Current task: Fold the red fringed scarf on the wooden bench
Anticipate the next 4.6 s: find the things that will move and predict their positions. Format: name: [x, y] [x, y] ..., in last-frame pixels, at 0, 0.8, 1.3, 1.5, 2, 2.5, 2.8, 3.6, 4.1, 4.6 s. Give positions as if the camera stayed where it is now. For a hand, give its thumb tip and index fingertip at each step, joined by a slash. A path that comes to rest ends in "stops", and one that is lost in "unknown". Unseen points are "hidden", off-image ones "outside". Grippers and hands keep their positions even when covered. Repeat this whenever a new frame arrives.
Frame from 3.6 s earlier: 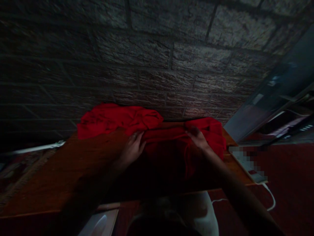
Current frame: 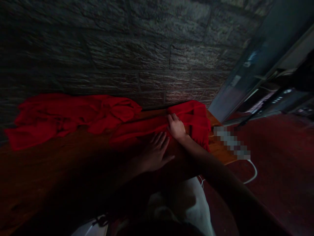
red fringed scarf: [152, 134] [152, 133] [150, 135] [150, 136] [148, 139] [149, 138] [149, 139] [156, 136] [154, 138] [151, 137]
left hand: [175, 158]/[170, 138] [172, 155]/[168, 141] [130, 137]/[132, 123] [123, 141]/[128, 128] [119, 139]/[123, 129] [121, 137]/[127, 133] [128, 138]/[136, 133] [145, 134]/[152, 124] [161, 122]/[162, 115] [159, 112]/[157, 116]
right hand: [169, 125]/[167, 117] [172, 124]/[172, 121] [168, 124]/[166, 117] [166, 124]/[165, 117] [168, 125]/[166, 115] [166, 126]/[162, 120] [161, 127]/[156, 125] [172, 126]/[172, 121] [168, 125]/[171, 128] [168, 125]/[169, 126]

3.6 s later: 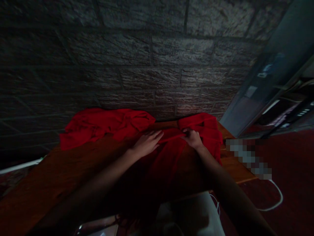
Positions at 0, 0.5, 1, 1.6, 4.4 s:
red fringed scarf: [167, 146] [165, 147] [162, 146] [163, 142] [160, 146]
left hand: [158, 143]/[164, 134] [172, 132]/[173, 125] [170, 123]/[169, 127] [172, 125]/[171, 125] [138, 180]/[135, 180]
right hand: [182, 136]/[182, 132] [179, 135]/[181, 139] [178, 135]/[179, 136] [180, 134]/[178, 134] [182, 131]/[181, 127]

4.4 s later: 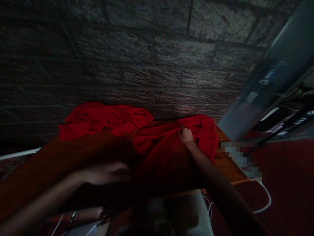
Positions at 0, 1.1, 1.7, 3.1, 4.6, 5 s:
left hand: [132, 173]/[129, 174] [133, 140]/[137, 130] [132, 139]/[134, 129] [139, 126]/[143, 125] [137, 130]/[134, 129] [139, 132]/[138, 129]
right hand: [179, 131]/[179, 126] [180, 134]/[178, 126] [180, 133]/[179, 127] [175, 121]/[173, 120] [178, 126]/[180, 128] [175, 130]/[176, 128]

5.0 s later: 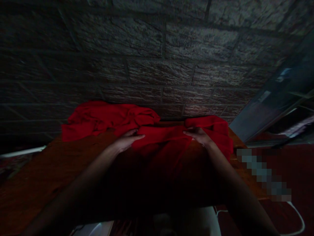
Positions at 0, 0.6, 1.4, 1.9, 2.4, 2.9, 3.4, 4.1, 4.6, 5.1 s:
red fringed scarf: [164, 143] [165, 142] [168, 143] [169, 143] [166, 142] [168, 140] [166, 143] [164, 148] [165, 151] [165, 152]
left hand: [145, 135]/[144, 130] [147, 135]/[147, 132] [154, 145]/[151, 141] [160, 164]/[157, 156] unknown
right hand: [184, 133]/[185, 130] [185, 133]/[187, 127] [187, 129]/[189, 128] [186, 134]/[186, 128] [183, 135]/[186, 130] [182, 136]/[180, 124] [174, 142]/[176, 132] [182, 158]/[184, 165] [171, 184]/[171, 184] [172, 188]/[170, 183]

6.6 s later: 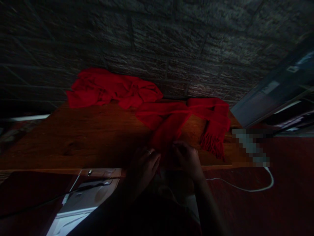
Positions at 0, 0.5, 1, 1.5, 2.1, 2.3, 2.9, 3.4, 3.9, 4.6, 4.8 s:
left hand: [158, 155]/[160, 157] [166, 144]/[165, 138] [165, 143]/[165, 143] [164, 145]/[165, 147] [164, 152]/[165, 147] [162, 155]/[162, 149] [156, 137]/[154, 136] [154, 137]/[152, 142] [153, 134]/[151, 139] [173, 135]/[169, 133] [172, 136]/[168, 135]
right hand: [174, 146]/[172, 143] [173, 145]/[171, 142] [173, 145]/[169, 142] [173, 145]/[169, 142] [176, 143]/[173, 140] [185, 127]/[183, 125] [178, 119]/[178, 121] [176, 122]/[178, 120] [180, 120]/[180, 119] [182, 125]/[180, 122] [182, 127]/[179, 123]

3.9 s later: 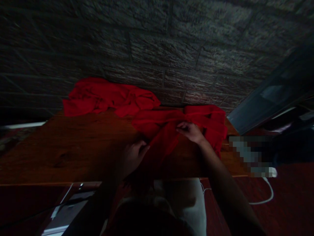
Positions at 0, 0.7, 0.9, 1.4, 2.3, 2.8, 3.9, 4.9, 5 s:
left hand: [149, 145]/[148, 150] [169, 145]/[166, 144] [169, 147]/[165, 145] [168, 146]/[166, 148] [169, 147]/[166, 149] [173, 145]/[168, 144] [175, 141]/[172, 139] [176, 143]/[178, 135] [176, 144]/[177, 135]
right hand: [177, 129]/[177, 128] [179, 135]/[177, 131] [178, 138]/[176, 132] [188, 126]/[187, 123] [187, 127]/[182, 123] [183, 128]/[180, 126] [185, 124]/[184, 124] [182, 126]/[183, 124] [182, 126]/[183, 124]

